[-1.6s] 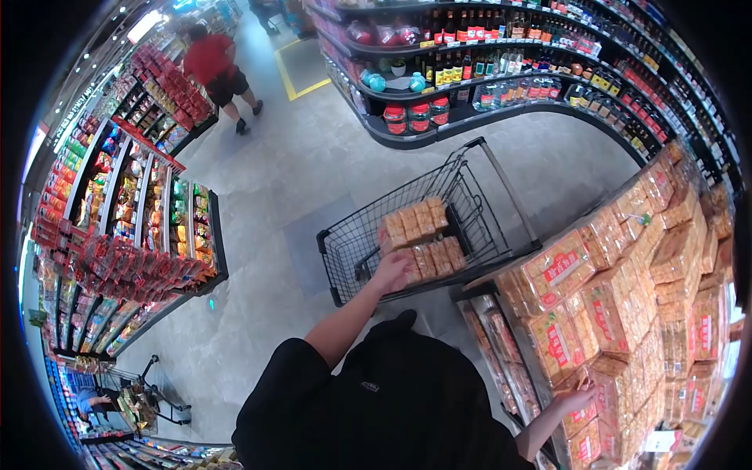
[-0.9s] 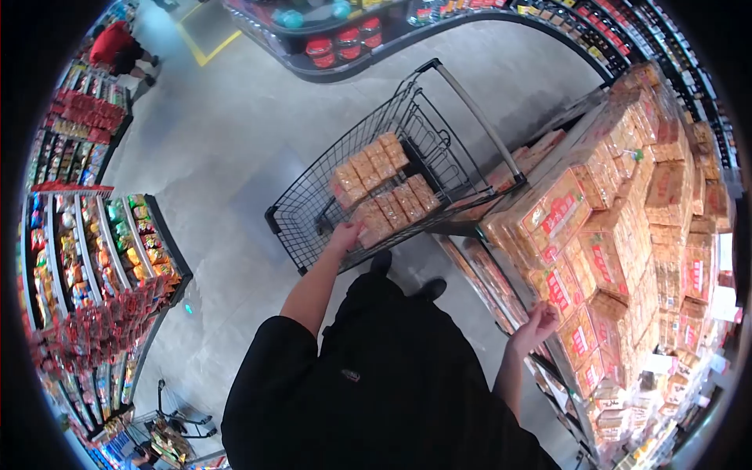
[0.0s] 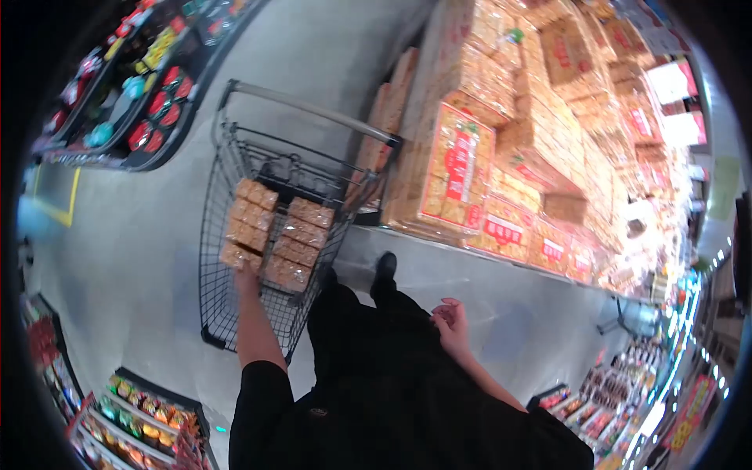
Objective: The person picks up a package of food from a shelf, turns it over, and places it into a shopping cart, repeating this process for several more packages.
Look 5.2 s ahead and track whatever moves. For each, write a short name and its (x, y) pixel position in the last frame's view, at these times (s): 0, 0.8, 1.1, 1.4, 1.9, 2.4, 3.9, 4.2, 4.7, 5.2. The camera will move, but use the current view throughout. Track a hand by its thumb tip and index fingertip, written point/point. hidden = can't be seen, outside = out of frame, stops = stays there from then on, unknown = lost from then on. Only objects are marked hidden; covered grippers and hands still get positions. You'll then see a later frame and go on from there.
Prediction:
clear-wrapped biscuit pack with red label: (241, 257) (321, 354) (468, 291) (516, 275) (566, 290) (554, 298) (529, 324) (530, 324) (530, 331) (545, 328)
left hand: (244, 256)/(242, 258) (284, 413)/(282, 381) (393, 338)/(403, 304) (479, 311)/(461, 264) (509, 313)/(522, 260) (485, 319)/(502, 264) (461, 365)/(466, 318) (463, 363)/(470, 316) (465, 372)/(467, 329) (475, 355)/(479, 306)
right hand: (434, 315)/(442, 300) (427, 266)/(401, 262) (514, 235)/(485, 235) (541, 244)/(523, 233) (565, 293)/(584, 251) (558, 301)/(578, 255) (546, 303)/(557, 244) (548, 304)/(557, 247) (545, 304)/(557, 245) (555, 311)/(571, 263)

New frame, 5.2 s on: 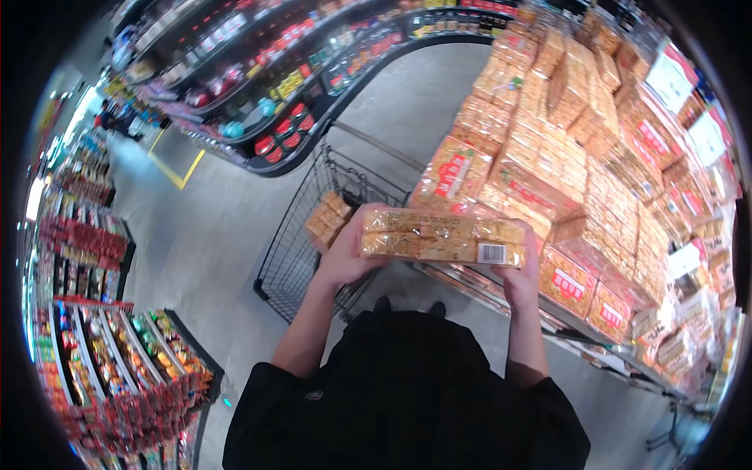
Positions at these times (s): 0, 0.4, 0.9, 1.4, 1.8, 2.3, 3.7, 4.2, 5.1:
clear-wrapped biscuit pack with red label: (443, 239) (532, 261) (526, 274) (541, 217) (535, 200) (533, 199) (531, 205) stops
clear-wrapped biscuit pack with red label: (318, 230) (318, 230) (318, 230) (318, 230) (318, 230) (318, 230) (318, 230) (319, 231) (291, 227)
left hand: (392, 263)/(391, 211) (481, 257)/(493, 212) (502, 248)/(496, 229) (517, 217)/(511, 162) (512, 184)/(498, 157) (511, 178)/(501, 155) (316, 265)/(319, 269) (326, 236)/(318, 248) (271, 241)/(280, 239)
right hand: (496, 271)/(512, 223) (556, 296)/(582, 262) (553, 307)/(567, 288) (549, 272)/(586, 252) (540, 246)/(578, 234) (532, 240)/(552, 229) (392, 280)/(391, 276) (400, 302)/(402, 301) (391, 301)/(392, 299)

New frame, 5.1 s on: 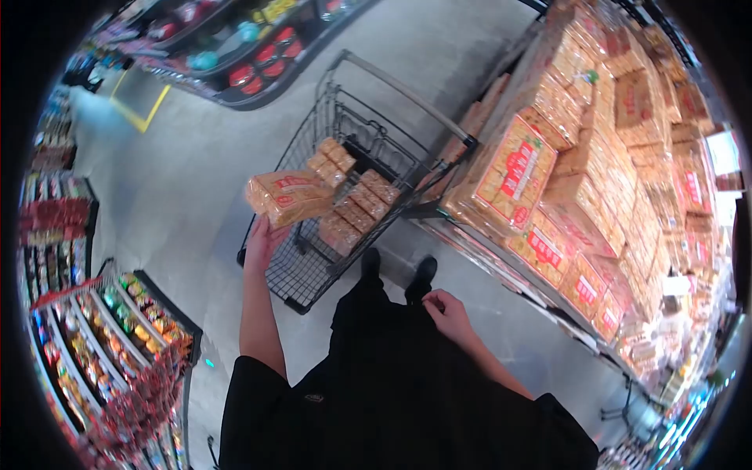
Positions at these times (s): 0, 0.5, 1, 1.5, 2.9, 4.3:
clear-wrapped biscuit pack with red label: (290, 196) (384, 277) (549, 314) (577, 288) (583, 277) (566, 271)
left hand: (264, 216)/(274, 211) (303, 308)/(319, 284) (511, 309)/(523, 269) (555, 276)/(580, 253) (566, 277)/(589, 251) (536, 286)/(565, 268)
right hand: (427, 303)/(427, 300) (475, 279)/(457, 264) (571, 335)/(583, 307) (578, 319)/(603, 301) (582, 307)/(607, 294) (557, 307)/(599, 299)

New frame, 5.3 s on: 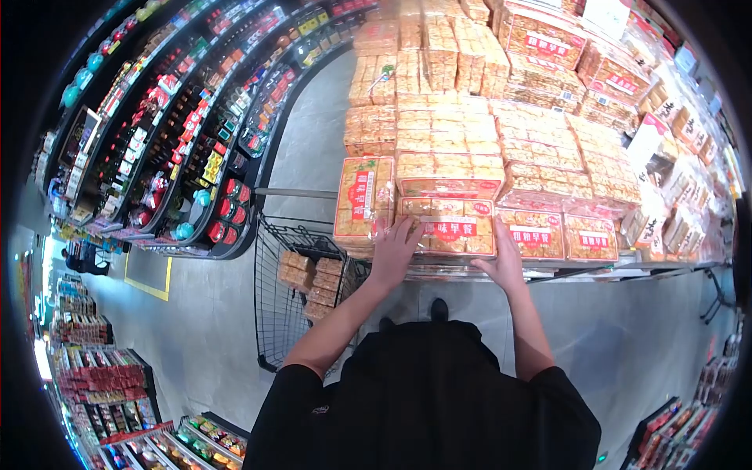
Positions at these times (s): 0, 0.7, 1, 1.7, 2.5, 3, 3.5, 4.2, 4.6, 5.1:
clear-wrapped biscuit pack with red label: (294, 276) (294, 276) (294, 276) (296, 279) (289, 285) (260, 303) (323, 297) (442, 230) stops
left hand: (409, 253)/(422, 223) (409, 269)/(407, 241) (316, 271)/(308, 264) (305, 280)/(297, 292) (286, 282)/(291, 282) (245, 327)/(250, 319) (268, 326)/(276, 303) (397, 245)/(396, 201) (405, 241)/(401, 203) (404, 245)/(400, 206)
right hand: (475, 263)/(497, 218) (471, 271)/(471, 261) (444, 295)/(441, 289) (467, 350)/(471, 344) (460, 355)/(462, 348) (450, 319)/(450, 304) (379, 282)/(370, 259) (481, 251)/(492, 223) stops

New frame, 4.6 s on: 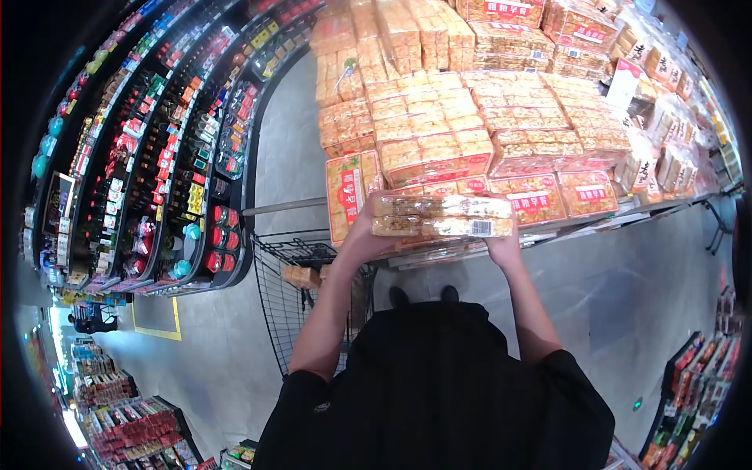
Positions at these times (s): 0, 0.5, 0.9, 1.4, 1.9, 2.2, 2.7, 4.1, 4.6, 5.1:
clear-wrapped biscuit pack with red label: (442, 217) (443, 218) (442, 218) (442, 217) (442, 217) (442, 217) (437, 217) (347, 186) stops
left hand: (406, 234)/(394, 196) (406, 237)/(393, 199) (407, 236)/(394, 198) (405, 236)/(392, 197) (406, 235)/(393, 196) (405, 237)/(392, 198) (393, 263)/(378, 239) (324, 180)/(323, 166) (329, 189)/(327, 176) (303, 208)/(300, 200)
right hand: (478, 227)/(489, 200) (483, 226)/(490, 201) (477, 227)/(491, 199) (480, 226)/(490, 200) (478, 227)/(490, 201) (478, 227)/(490, 201) (480, 238)/(490, 205) (371, 241)/(347, 214) (361, 240)/(341, 210) (359, 245)/(345, 213)

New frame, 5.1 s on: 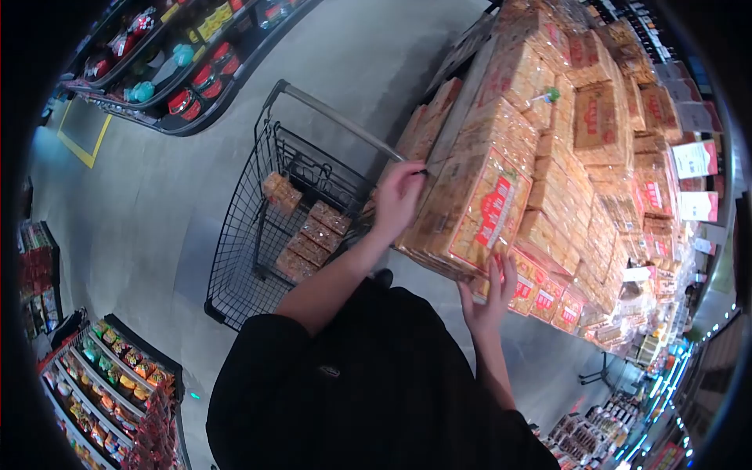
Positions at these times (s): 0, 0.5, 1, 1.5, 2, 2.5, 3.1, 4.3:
clear-wrapped biscuit pack with red label: (282, 192) (281, 191) (276, 196) (264, 214) (363, 312) (554, 325) (546, 309) (539, 315)
left hand: (416, 178)/(414, 163) (292, 190)/(281, 194) (295, 198)/(282, 191) (245, 231)/(250, 227) (308, 372)/(318, 326) (532, 335)/(562, 311) (535, 323)/(557, 294) (518, 337)/(539, 324)
right hand: (464, 282)/(493, 259) (455, 307)/(462, 301) (439, 315)/(441, 308) (432, 314)/(427, 309) (512, 349)/(518, 309) (559, 348)/(582, 330) (552, 332)/(575, 320) (539, 348)/(572, 329)

